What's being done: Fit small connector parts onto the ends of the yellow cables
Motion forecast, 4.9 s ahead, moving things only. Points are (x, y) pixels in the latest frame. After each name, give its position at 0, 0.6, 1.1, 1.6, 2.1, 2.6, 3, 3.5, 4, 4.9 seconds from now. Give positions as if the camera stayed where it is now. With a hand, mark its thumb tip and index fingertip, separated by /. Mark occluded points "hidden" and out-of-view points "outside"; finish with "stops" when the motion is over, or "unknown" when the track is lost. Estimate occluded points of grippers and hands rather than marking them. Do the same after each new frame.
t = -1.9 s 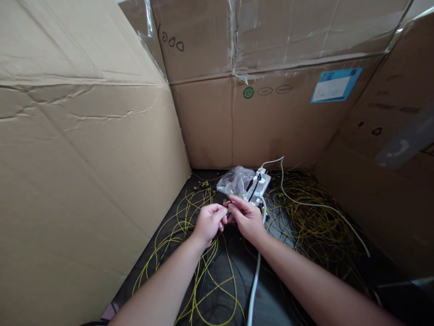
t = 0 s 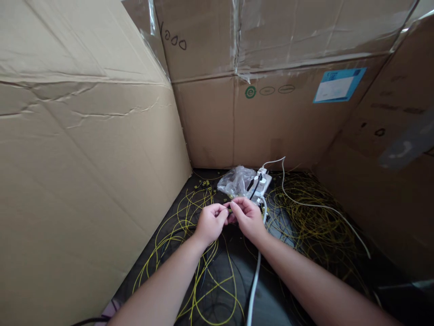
thin yellow cable: (212, 255) (206, 255) (205, 234) (249, 139) (271, 142) (280, 163) (284, 177) (282, 188) (283, 188) (192, 256)
small yellow-black connector part: (229, 206) (223, 198) hidden hidden hidden hidden hidden hidden hidden hidden
left hand: (229, 209)/(229, 218) (225, 198)/(230, 197) (227, 181)/(227, 182) (218, 184)/(220, 185) (204, 205)/(208, 205) (192, 252)/(196, 250) (186, 270)/(191, 270) (175, 278)/(180, 280) (169, 276)/(173, 275) (188, 236)/(190, 233)
right hand: (232, 204)/(231, 204) (225, 198)/(224, 199) (236, 148)/(243, 150) (308, 47)/(303, 54) (354, 30)/(366, 24) (360, 59)/(369, 51) (372, 74)/(375, 78) (385, 86)/(376, 80) (384, 71)/(386, 79) (194, 214)/(193, 215)

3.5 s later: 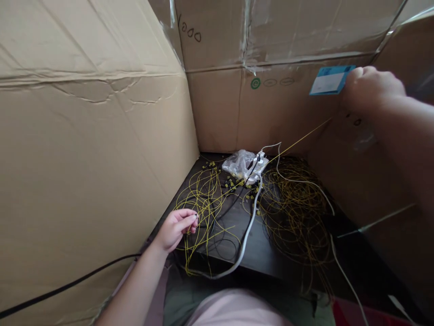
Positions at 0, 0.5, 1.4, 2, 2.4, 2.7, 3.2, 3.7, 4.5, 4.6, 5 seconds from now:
thin yellow cable: (273, 160) (274, 160) (206, 207) (206, 215) (206, 216) (205, 218) (210, 194) (211, 196) (210, 220) stops
left hand: (197, 216)/(199, 219) (192, 217)/(194, 217) (203, 196)/(203, 195) (202, 195)/(203, 195) (202, 195)/(203, 195) (202, 196)/(203, 196) (206, 198)/(207, 199) stops
right hand: (359, 85)/(355, 79) (357, 73)/(363, 78) (208, 178)/(207, 180) (217, 192)/(217, 191) (218, 191)/(219, 193) (219, 190)/(219, 192) (222, 187)/(221, 187) (219, 190)/(216, 186) (217, 193)/(214, 190) (217, 193)/(214, 192) (221, 194)/(218, 195)

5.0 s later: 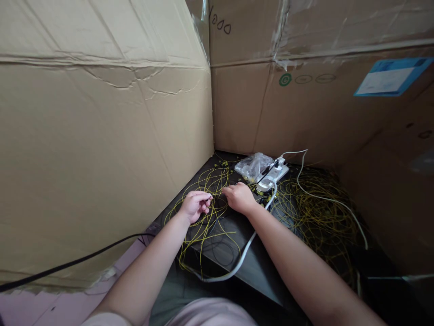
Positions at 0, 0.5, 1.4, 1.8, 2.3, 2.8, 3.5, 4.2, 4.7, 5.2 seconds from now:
thin yellow cable: (211, 219) (209, 217) (208, 213) (208, 224) (221, 207) stops
left hand: (211, 195)/(212, 198) (207, 191)/(209, 191) (206, 194)/(206, 185) (228, 194)/(232, 186) (239, 164)/(240, 164) (235, 178)/(232, 176) (234, 174)/(235, 173) stops
right hand: (228, 194)/(225, 195) (227, 194)/(226, 196) (227, 188)/(224, 188) (230, 186)/(228, 186) (234, 184)/(231, 184) (243, 177)/(239, 174) (240, 178)/(236, 172) (241, 176)/(239, 176) stops

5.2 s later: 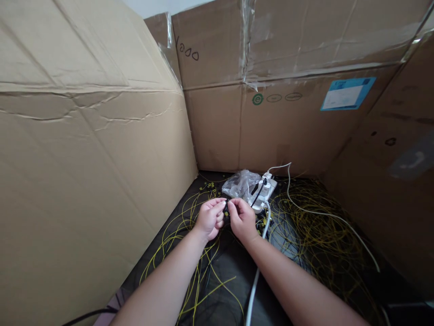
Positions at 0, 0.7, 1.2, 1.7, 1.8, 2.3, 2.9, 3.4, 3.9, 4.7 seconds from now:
left hand: (226, 202)/(225, 201) (225, 201)/(225, 200) (226, 203)/(227, 201) (217, 196)/(214, 196) (216, 196)/(214, 196) (217, 197)/(216, 197) (220, 199)/(218, 198) stops
right hand: (230, 204)/(228, 205) (230, 203)/(227, 206) (230, 204)/(228, 207) (230, 209)/(228, 211) (230, 213)/(228, 212) (229, 211)/(226, 210) (227, 216)/(224, 213) (226, 217)/(225, 218) (226, 216)/(227, 218) (229, 204)/(225, 203)

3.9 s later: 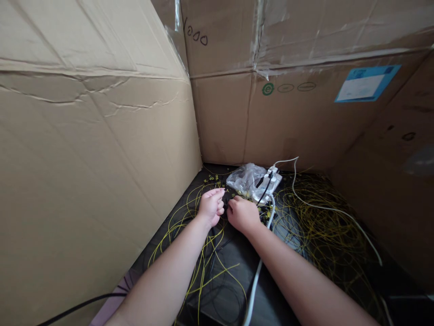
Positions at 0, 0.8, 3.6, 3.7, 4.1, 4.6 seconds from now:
right hand: (230, 207)/(232, 209) (234, 195)/(230, 194) stops

